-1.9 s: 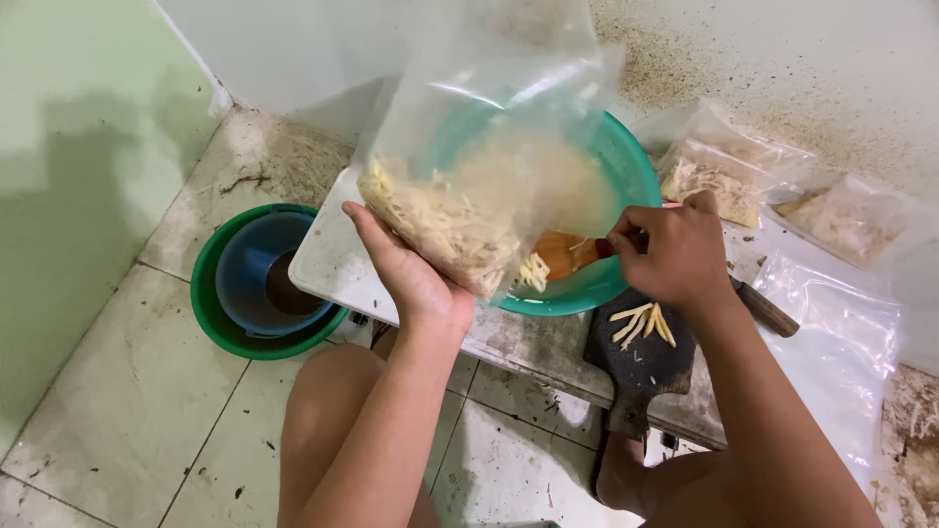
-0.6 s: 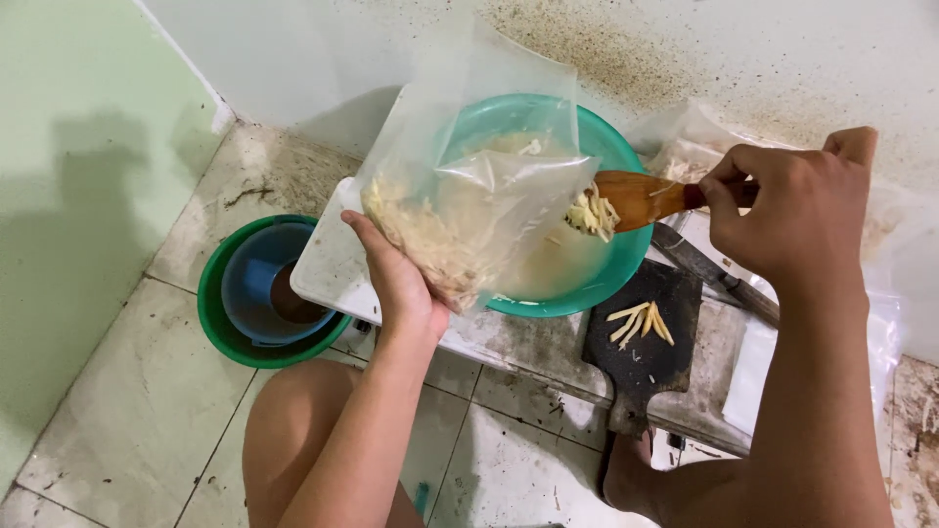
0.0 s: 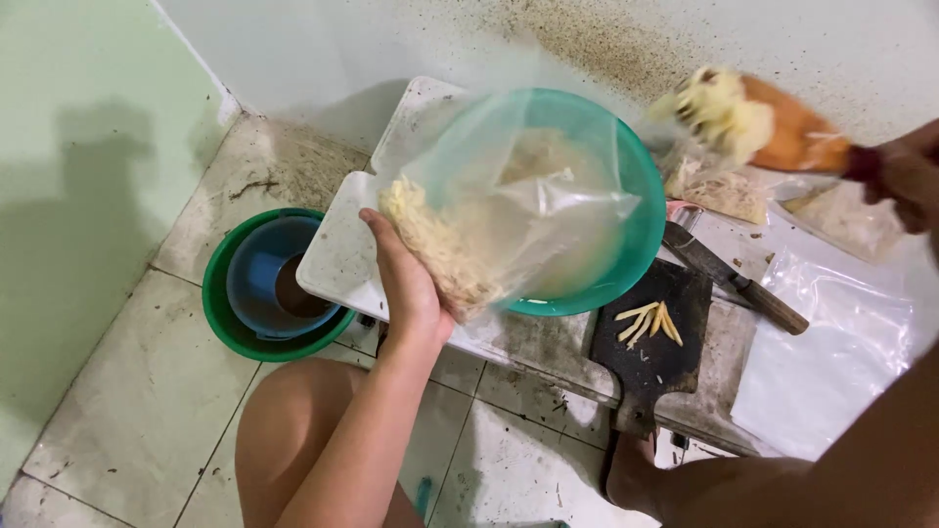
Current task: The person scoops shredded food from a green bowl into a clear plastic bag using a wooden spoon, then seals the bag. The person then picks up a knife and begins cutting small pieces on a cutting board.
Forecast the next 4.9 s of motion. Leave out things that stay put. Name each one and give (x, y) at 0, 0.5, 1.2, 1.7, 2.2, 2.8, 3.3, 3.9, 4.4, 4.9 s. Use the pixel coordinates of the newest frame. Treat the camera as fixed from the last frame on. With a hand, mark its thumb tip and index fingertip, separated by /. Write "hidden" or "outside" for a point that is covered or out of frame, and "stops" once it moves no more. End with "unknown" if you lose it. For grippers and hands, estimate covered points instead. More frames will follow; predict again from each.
clear plastic bag of shredded food: (499, 205) (605, 252) (614, 255) (582, 217) (607, 199) (623, 208) (622, 203) (611, 201) (591, 194) (564, 153)
wooden spoon: (829, 151) (697, 244) (677, 220) (629, 214) (693, 207) (682, 218) (705, 194) (709, 203) (689, 215) (815, 90)
scoop of shredded food: (719, 114) (583, 249) hidden hidden hidden hidden hidden hidden hidden hidden
left hand: (357, 208)/(404, 192) (468, 245)/(470, 227) (485, 253)/(516, 236) (470, 238)/(485, 216) (483, 243)/(487, 223) (500, 244)/(506, 225) (515, 234)/(498, 239) (494, 224)/(487, 230) (473, 225)/(485, 205) (407, 226)/(424, 197)
right hand: (853, 164)/(846, 169) (770, 232)/(773, 233) (702, 210)/(752, 163) (648, 215)/(690, 175) (753, 216)/(829, 178) (736, 200)/(792, 180) (787, 181)/(882, 109) (772, 185)/(846, 137) (724, 214)/(766, 176) unknown

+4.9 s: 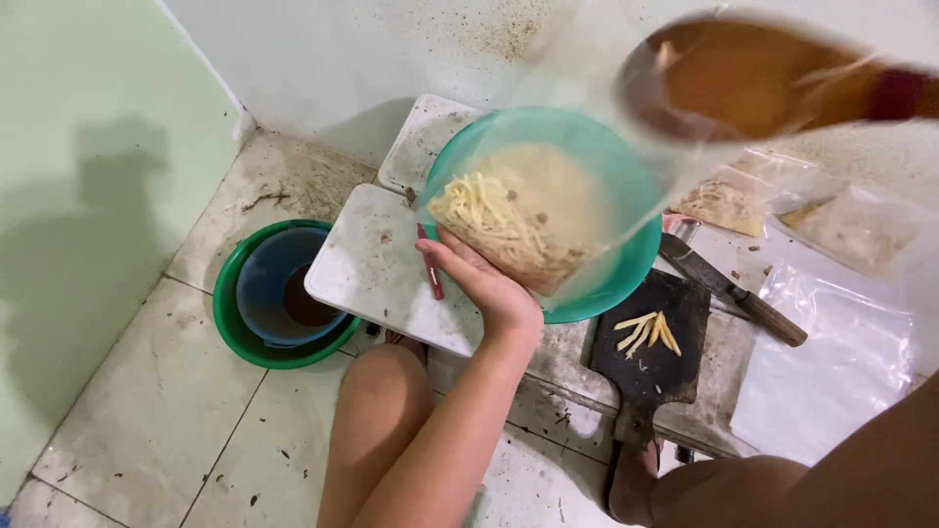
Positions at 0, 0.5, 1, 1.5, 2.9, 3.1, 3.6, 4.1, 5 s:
clear plastic bag of shredded food: (565, 161) (528, 154) (501, 149) (450, 151) (408, 162) (406, 162) (402, 163) (403, 162) (380, 155)
wooden spoon: (806, 103) (904, 11) (699, 155) (651, 191) (613, 245) (616, 249) (628, 245) (593, 259) (627, 246)
left hand: (413, 230)/(431, 203) (440, 215)/(444, 203) (426, 208)/(412, 196) (392, 212)/(405, 190) (380, 208)/(423, 180) (381, 208)/(422, 180) (382, 206)/(421, 178) (385, 204)/(421, 178) (361, 208)/(393, 176)

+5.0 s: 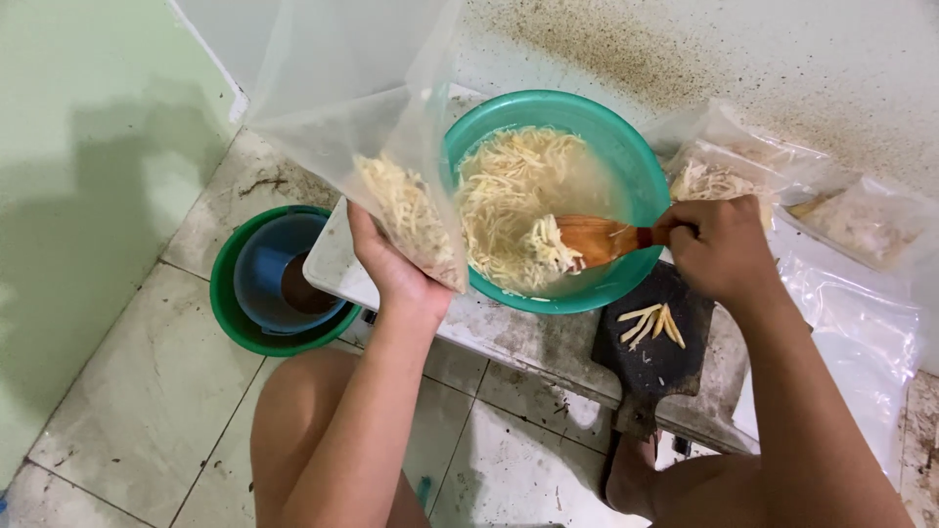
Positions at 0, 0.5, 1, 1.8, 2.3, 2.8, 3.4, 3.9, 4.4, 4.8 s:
clear plastic bag of shredded food: (379, 139) (368, 146) (395, 145) (498, 200) (510, 204) (522, 214) (551, 204) (605, 205) (639, 183) (669, 187)
wooden spoon: (634, 238) (599, 256) (618, 244) (749, 171) (888, 82) (808, 126) (625, 228) (725, 218) (776, 180) (783, 176)
scoop of shredded food: (552, 246) (530, 281) (539, 264) (633, 148) (737, 56) hidden hidden hidden hidden hidden
left hand: (359, 195)/(392, 162) (355, 199)/(390, 166) (344, 194)/(384, 170) (382, 202)/(429, 184) (379, 214)/(429, 188) (399, 215)/(439, 192) (434, 232)/(456, 205) (478, 222)/(505, 195) (515, 221)/(503, 202) (524, 219)/(545, 185)
right hand: (686, 233)/(655, 229) (648, 251)/(629, 244) (664, 241)/(649, 241) (862, 187)/(839, 132) outside unknown

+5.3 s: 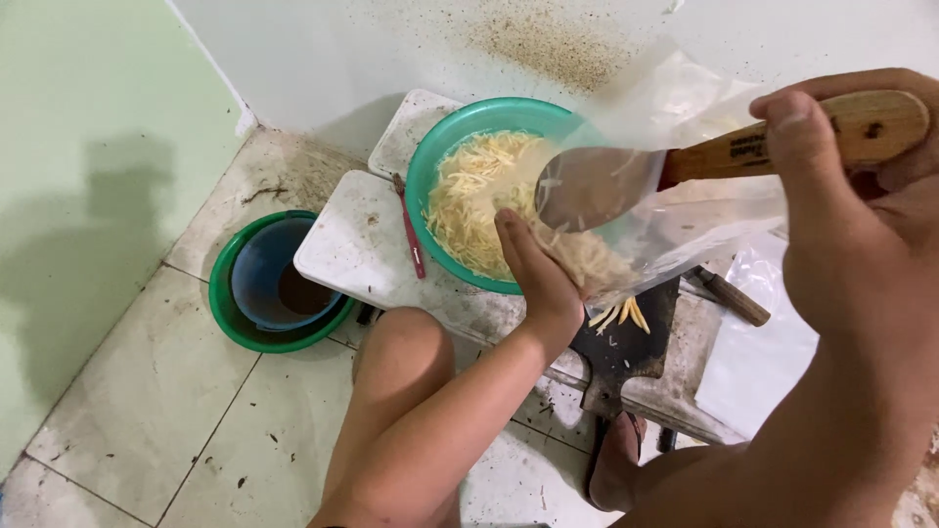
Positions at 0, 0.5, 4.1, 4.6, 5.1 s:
clear plastic bag of shredded food: (631, 191) (626, 188) (612, 202) (601, 194) (564, 179)
wooden spoon: (697, 161) (737, 155) (787, 138) (665, 165) (713, 132)
left hand: (502, 219)/(522, 193) (498, 213)/(521, 186) (493, 188)/(528, 189) (472, 187)/(492, 177) (446, 197)/(456, 178)
right hand: (781, 101)/(785, 114) (914, 90)/(860, 90) (936, 111)/(891, 110) (787, 86)/(774, 86) (880, 110)/(853, 81)

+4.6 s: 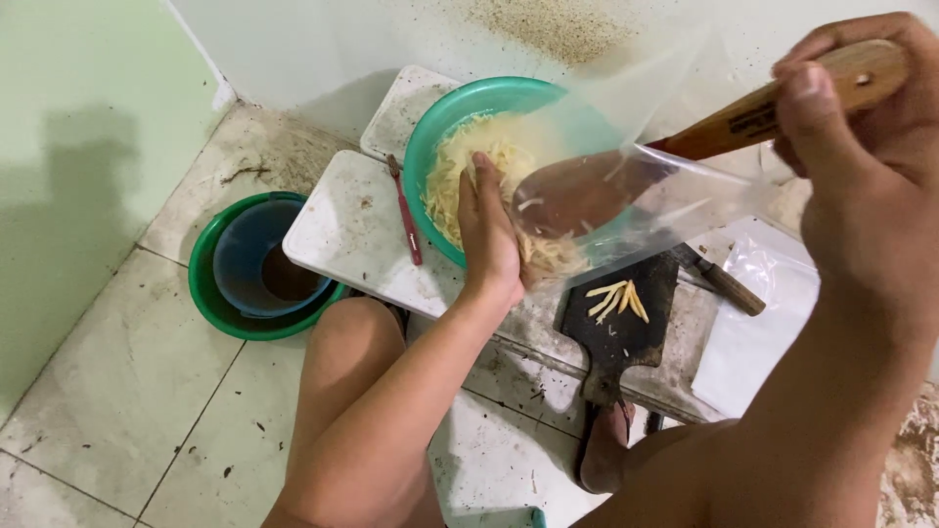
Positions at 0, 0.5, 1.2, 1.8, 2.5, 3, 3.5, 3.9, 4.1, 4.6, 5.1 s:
clear plastic bag of shredded food: (609, 176) (572, 158) (602, 177) (507, 114) (491, 96) (494, 100) (494, 103) (497, 111) (497, 121) (523, 135) (520, 127)
wooden spoon: (682, 147) (727, 115) (661, 132) outside (637, 201) (638, 203) (643, 199) (683, 189) (714, 183) (632, 185) (634, 165)
left hand: (476, 163)/(494, 155) (449, 172)/(457, 154) (469, 180)/(493, 163) (406, 99)/(423, 112) (407, 56)/(401, 65) (424, 46)/(407, 61) (435, 51)/(408, 66) (443, 60)/(415, 67) (446, 64)/(419, 74) (476, 78)/(448, 85) (471, 82)/(443, 86)
right hand: (819, 65)/(805, 66) (904, 97)/(876, 66) (748, 103)/(757, 75) (920, 180)/(879, 184) (713, 190)/(701, 188) (715, 190)/(702, 189) (724, 186)/(710, 186) (769, 182)/(756, 181) (805, 184)/(799, 182) (718, 187)/(712, 179) (711, 176)/(704, 168)

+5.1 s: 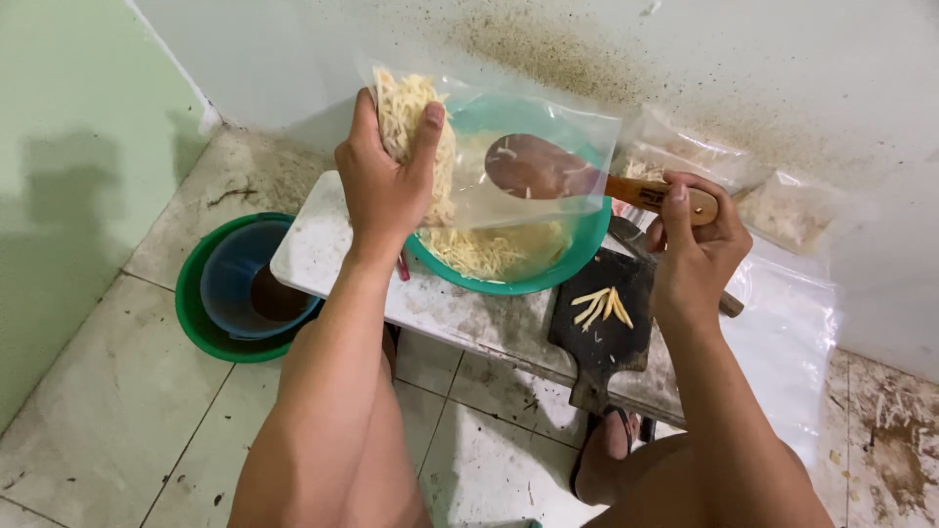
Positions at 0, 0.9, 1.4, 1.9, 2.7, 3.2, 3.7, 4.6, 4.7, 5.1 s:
clear plastic bag of shredded food: (487, 153) (463, 157) (462, 153) (474, 156) (479, 154) (477, 130) (470, 136) (516, 158) (516, 158) (526, 160)
wooden spoon: (602, 182) (648, 185) (672, 188) (639, 195) (609, 191) (594, 89) (545, 10) (551, 34) (548, 22) (543, 69)
left hand: (436, 113)/(412, 117) (422, 115)/(390, 124) (416, 112)/(390, 118) (434, 118)/(397, 120) (430, 114)/(399, 119) (381, 124)/(401, 135) (365, 176)/(424, 148) (411, 181)/(459, 165) (415, 180)/(469, 163) (434, 174)/(493, 169)
right hand: (673, 190)/(667, 182) (725, 188)/(719, 187) (758, 189)/(753, 190) (715, 192)/(709, 191) (695, 185)/(685, 181) (673, 27)/(666, 35) outside outside outside outside

